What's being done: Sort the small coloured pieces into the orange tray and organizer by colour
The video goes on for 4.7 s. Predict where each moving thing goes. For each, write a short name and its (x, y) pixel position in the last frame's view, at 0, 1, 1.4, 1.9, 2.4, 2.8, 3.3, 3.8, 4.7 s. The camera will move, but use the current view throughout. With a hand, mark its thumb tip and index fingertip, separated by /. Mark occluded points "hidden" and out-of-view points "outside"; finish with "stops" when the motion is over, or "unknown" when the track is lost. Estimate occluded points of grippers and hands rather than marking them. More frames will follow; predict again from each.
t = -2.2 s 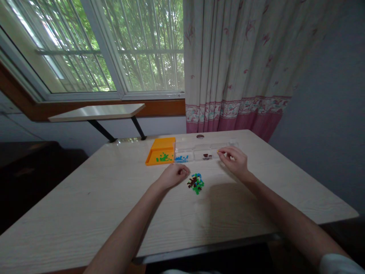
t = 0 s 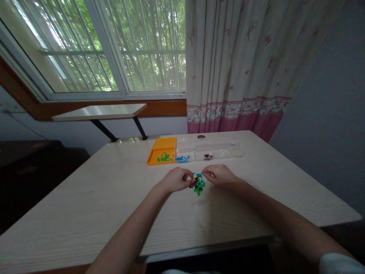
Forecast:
small dark brown piece: hidden (198, 176) (215, 152) (217, 150) (215, 148) (211, 155) hidden hidden hidden
small blue piece: hidden hidden hidden hidden hidden hidden (197, 172) (199, 170) (187, 156)
left hand: (192, 182)/(193, 180) (196, 178)/(197, 178) (188, 173)/(191, 172) (190, 175)/(194, 174) (191, 176)/(193, 174) (192, 175)/(194, 175) (196, 172)/(196, 173) (197, 173)/(196, 173) (185, 159)/(184, 158)
right hand: (205, 174)/(203, 175) (201, 177)/(199, 176) (218, 155)/(215, 154) (221, 152)/(219, 152) (219, 150)/(217, 149) (214, 153)/(211, 152) (200, 174)/(198, 172) (202, 172)/(201, 171) (201, 177)/(195, 174)

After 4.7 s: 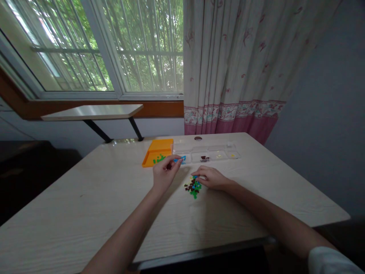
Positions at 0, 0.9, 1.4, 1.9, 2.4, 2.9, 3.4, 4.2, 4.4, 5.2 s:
small green piece: hidden hidden hidden (196, 174) (195, 174) (184, 159) (182, 158) (178, 158) (167, 156) hidden
left hand: (181, 161)/(180, 160) (179, 160)/(178, 159) (175, 158)/(175, 156) (193, 176)/(194, 175) (194, 175)/(195, 175) (182, 162)/(181, 161) (179, 161)/(179, 159) (176, 160)/(176, 159) (165, 156)/(165, 156) (194, 177)/(195, 177)
right hand: (198, 179)/(192, 176) (197, 177)/(195, 178) (198, 173)/(195, 174) (198, 172)/(198, 173) (197, 173)/(197, 174) (199, 184)/(199, 183) (199, 185)/(198, 183) (199, 181)/(198, 181) (200, 177)/(198, 177) (200, 174)/(199, 175)

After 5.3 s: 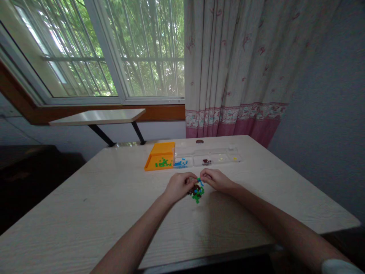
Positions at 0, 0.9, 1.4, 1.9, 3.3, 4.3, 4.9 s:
small green piece: (198, 179) (189, 164) (192, 167) (194, 168) (167, 162) hidden hidden
small blue piece: hidden hidden hidden hidden hidden (199, 178) (190, 166)
left hand: (196, 181)/(197, 180) (186, 169)/(186, 166) (189, 172)/(190, 169) (190, 173)/(191, 170) (167, 162)/(168, 160) (196, 180)/(198, 180) (188, 170)/(189, 168)

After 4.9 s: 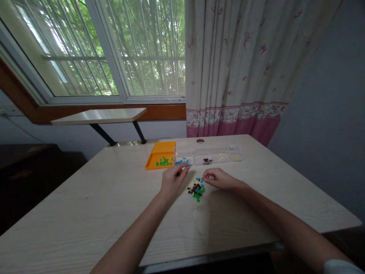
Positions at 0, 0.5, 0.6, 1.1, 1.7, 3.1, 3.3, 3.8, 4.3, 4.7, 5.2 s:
small blue piece: (190, 165) (193, 166) (193, 167) (187, 162) (181, 161) hidden hidden hidden hidden hidden hidden
small green piece: hidden hidden hidden hidden hidden (199, 178) (200, 178) (199, 178) (186, 164) (187, 164) (166, 159)
left hand: (188, 169)/(189, 166) (190, 170)/(190, 167) (190, 170)/(191, 167) (185, 165)/(185, 164) (179, 164)/(180, 162) (197, 179)/(198, 181) (197, 180)/(198, 181) (197, 179)/(198, 179) (184, 167)/(184, 165) (184, 167)/(184, 165) (165, 158)/(164, 158)
right hand: (204, 180)/(203, 181) (208, 189)/(204, 188) (207, 190)/(204, 188) (206, 191)/(204, 189) (205, 189)/(204, 188) (201, 180)/(199, 177) (201, 181)/(200, 178) (201, 181)/(201, 178) (204, 179)/(201, 178) (205, 182)/(202, 183) (206, 183)/(202, 183)

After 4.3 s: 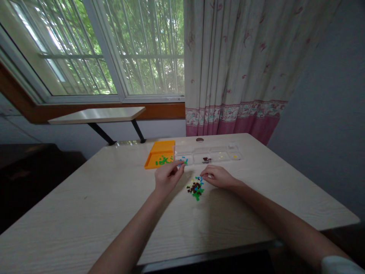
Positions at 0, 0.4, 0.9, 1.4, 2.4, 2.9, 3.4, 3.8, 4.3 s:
small green piece: (186, 163) (187, 163) (165, 158) hidden hidden hidden hidden hidden hidden
small blue piece: hidden hidden hidden hidden (198, 175) (187, 162) (186, 162) (178, 160) hidden
left hand: (183, 166)/(183, 164) (184, 166)/(184, 164) (165, 157)/(164, 157) (179, 167)/(180, 165) (196, 175)/(196, 176) (185, 166)/(185, 164) (184, 165)/(184, 163) (176, 160)/(176, 160) (177, 161)/(176, 161)

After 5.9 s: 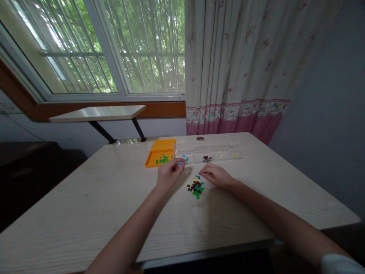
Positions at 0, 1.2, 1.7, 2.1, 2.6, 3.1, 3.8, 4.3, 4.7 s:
small blue piece: hidden hidden hidden (199, 174) (199, 174) (189, 162) (185, 159) (183, 157) (177, 157)
left hand: (185, 164)/(185, 163) (180, 161)/(180, 160) (179, 162)/(179, 161) (197, 175)/(198, 174) (197, 176)/(197, 175) (187, 165)/(187, 163) (182, 162)/(182, 159) (180, 160)/(180, 159) (176, 156)/(174, 157)
right hand: (203, 174)/(199, 175) (204, 177)/(201, 176) (203, 174)/(201, 174) (201, 175)/(201, 174) (202, 176)/(201, 174) (205, 176)/(205, 175) (205, 186)/(204, 182) (204, 185)/(204, 183) (204, 183)/(203, 182)

